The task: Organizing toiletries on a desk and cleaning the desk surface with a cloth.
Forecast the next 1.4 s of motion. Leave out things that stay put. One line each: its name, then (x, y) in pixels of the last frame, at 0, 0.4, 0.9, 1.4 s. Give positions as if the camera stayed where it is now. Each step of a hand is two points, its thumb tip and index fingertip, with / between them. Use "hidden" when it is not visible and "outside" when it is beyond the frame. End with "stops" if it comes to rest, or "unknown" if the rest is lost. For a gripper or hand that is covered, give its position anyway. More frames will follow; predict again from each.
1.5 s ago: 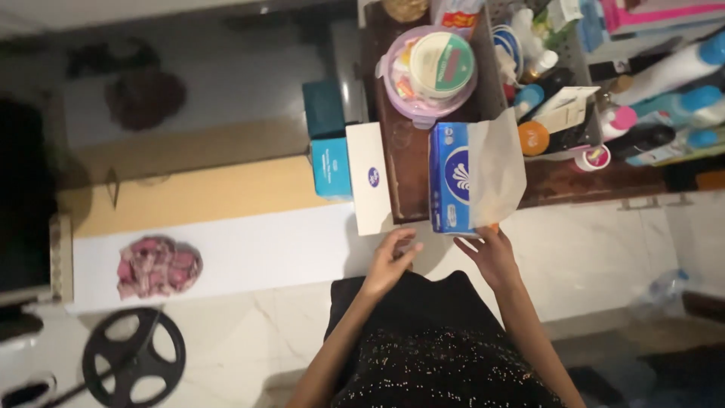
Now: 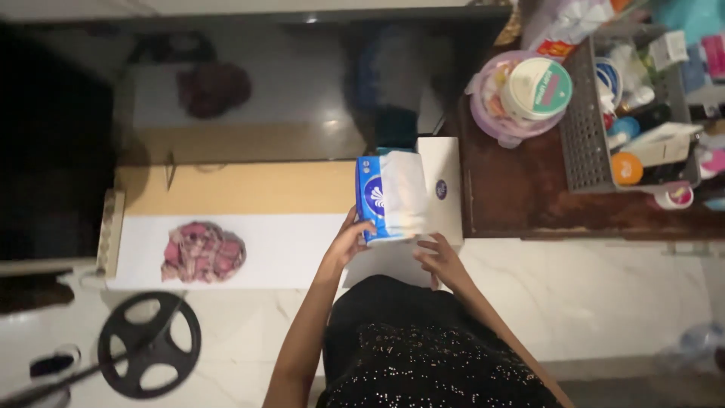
blue tissue pack: (389, 197) (400, 176) (396, 175) (388, 172)
left hand: (373, 229)/(363, 203) (387, 197)/(378, 174) (397, 217)/(383, 175) (391, 211)/(373, 173)
right hand: (416, 254)/(425, 237) (433, 263)/(446, 245) (439, 245)/(462, 231) (432, 244)/(458, 228)

